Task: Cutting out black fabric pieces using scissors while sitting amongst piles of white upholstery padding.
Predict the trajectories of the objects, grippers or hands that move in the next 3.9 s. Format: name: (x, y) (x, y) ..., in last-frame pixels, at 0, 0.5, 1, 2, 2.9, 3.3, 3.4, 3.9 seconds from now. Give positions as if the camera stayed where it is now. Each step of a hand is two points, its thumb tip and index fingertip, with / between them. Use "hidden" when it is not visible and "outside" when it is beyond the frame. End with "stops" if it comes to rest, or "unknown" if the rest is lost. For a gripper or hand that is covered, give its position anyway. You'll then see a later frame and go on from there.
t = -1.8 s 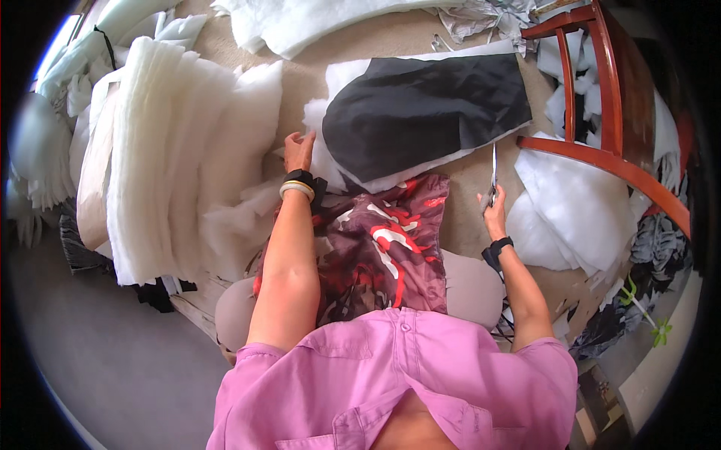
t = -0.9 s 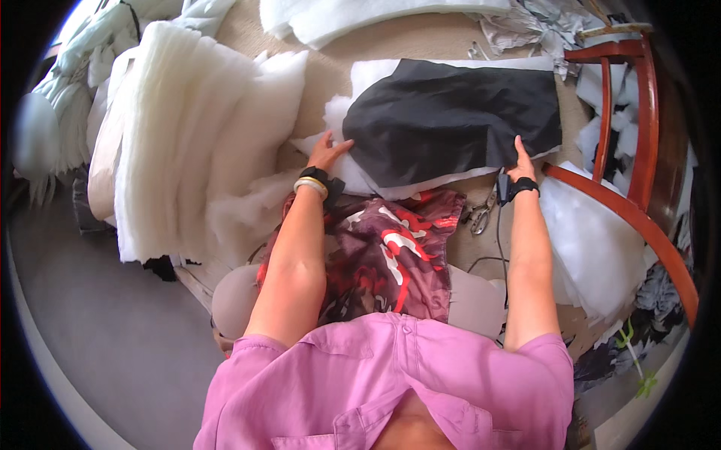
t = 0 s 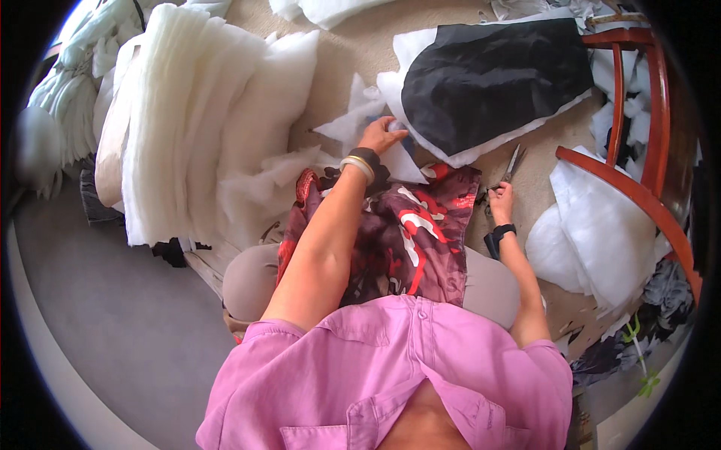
metal scissors: (506, 178) (504, 174) (503, 175) (433, 171) (425, 154) (432, 159) (427, 161) (425, 144)
black fabric piece on white padding backing: (491, 85) (491, 85) (491, 85) (501, 77) (497, 79) (503, 83) (499, 81) (507, 85)
left hand: (399, 132)/(390, 116) (392, 111)/(388, 112) (400, 122)/(397, 117) (411, 103)/(408, 114) (412, 117)/(411, 121) (414, 101)/(411, 111) (411, 101)/(406, 109) (418, 110)/(414, 117)
right hand: (490, 188)/(501, 180) (492, 192)/(507, 188) (481, 195)/(488, 192) (451, 207)/(446, 177) (434, 176)/(436, 155) (439, 183)/(442, 158) (440, 186)/(441, 162) (434, 167)/(435, 149)

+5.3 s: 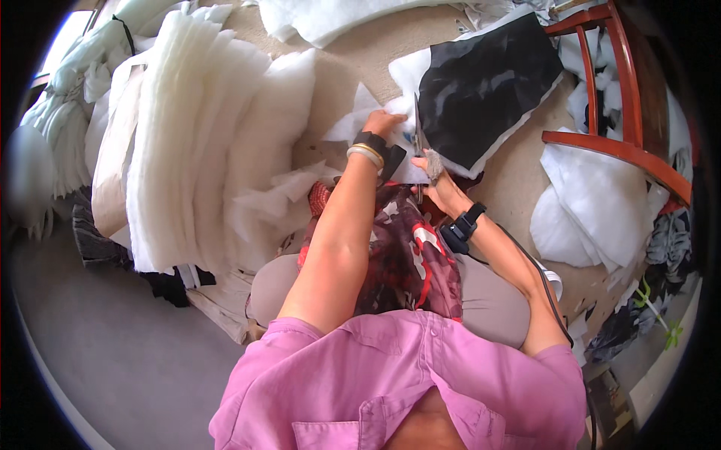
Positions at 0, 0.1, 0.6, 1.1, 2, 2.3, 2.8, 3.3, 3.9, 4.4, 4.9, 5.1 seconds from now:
metal scissors: (419, 143) (422, 141) (417, 144) (417, 131) (419, 141) (418, 136) (421, 133) (424, 146) (422, 131) (428, 120) (428, 122) (424, 126)
left hand: (405, 115)/(400, 121) (409, 115)/(402, 122) (402, 113)/(399, 119) (402, 113)/(403, 117) (410, 92)/(407, 101) (412, 97)/(408, 102) (412, 101)/(410, 106) (416, 87)/(410, 93) (415, 92)/(411, 95) (419, 96)/(417, 97) (412, 82)/(409, 86) (409, 85)/(407, 89)
right hand: (418, 161)/(420, 150) (416, 158)/(420, 150) (415, 161)/(418, 151) (412, 143)/(409, 145) (412, 156)/(419, 147) (414, 152)/(414, 148) (413, 147)/(417, 142) (413, 164)/(418, 147) (415, 148)/(416, 144) (418, 136)/(424, 129) (425, 143)/(428, 134) (425, 138)/(422, 145)

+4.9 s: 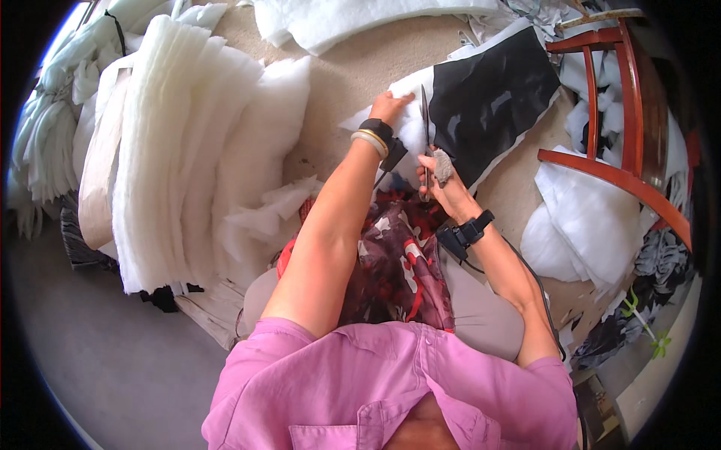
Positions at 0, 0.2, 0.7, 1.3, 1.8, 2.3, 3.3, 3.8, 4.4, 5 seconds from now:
metal scissors: (427, 138) (423, 143) (424, 122) (426, 115) (423, 115) (508, 146) (499, 181) (500, 178) (499, 177) (512, 192)
black fabric piece on white padding backing: (489, 103) (488, 104) (486, 100) (489, 97) (483, 107) (483, 107) (483, 107) (483, 107) (472, 114) (471, 112)
long white padding offcut: hidden hidden (395, 112) (394, 108) (383, 92) (364, 67) (358, 64) stops
jagged white padding scrap: (355, 121) (355, 121) hidden hidden (369, 158) (367, 152) (332, 159) (333, 153) stops
left hand: (412, 95)/(408, 99) (409, 98)/(406, 102) (407, 106)/(404, 106) (395, 114)/(398, 111) (368, 103)/(368, 98) (370, 127)/(374, 120) (324, 138)/(320, 133) (387, 129)/(380, 114) (402, 152)/(393, 144) (391, 160)/(379, 152)
right hand: (423, 161)/(426, 150) (424, 156)/(419, 161) (426, 134)/(421, 137) (425, 133)/(426, 123) (424, 136)/(423, 123) (508, 161)/(507, 147) (482, 193)/(490, 185) (477, 191)/(491, 190) (475, 188)/(481, 192) (501, 193)/(510, 195)

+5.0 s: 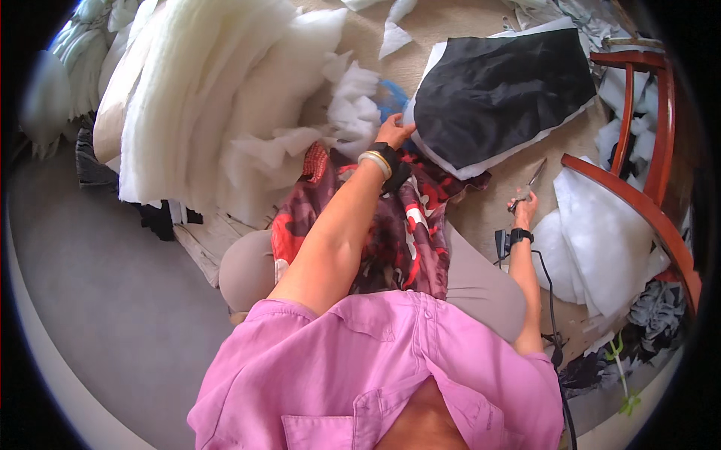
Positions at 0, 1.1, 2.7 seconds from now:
metal scissors: (527, 189) (432, 153) (529, 188)
left hand: (412, 126)/(401, 117) (420, 119)/(409, 110) (362, 122)/(359, 100)
right hand: (516, 187)/(525, 193) (435, 185)/(437, 165) (517, 184)/(531, 183)

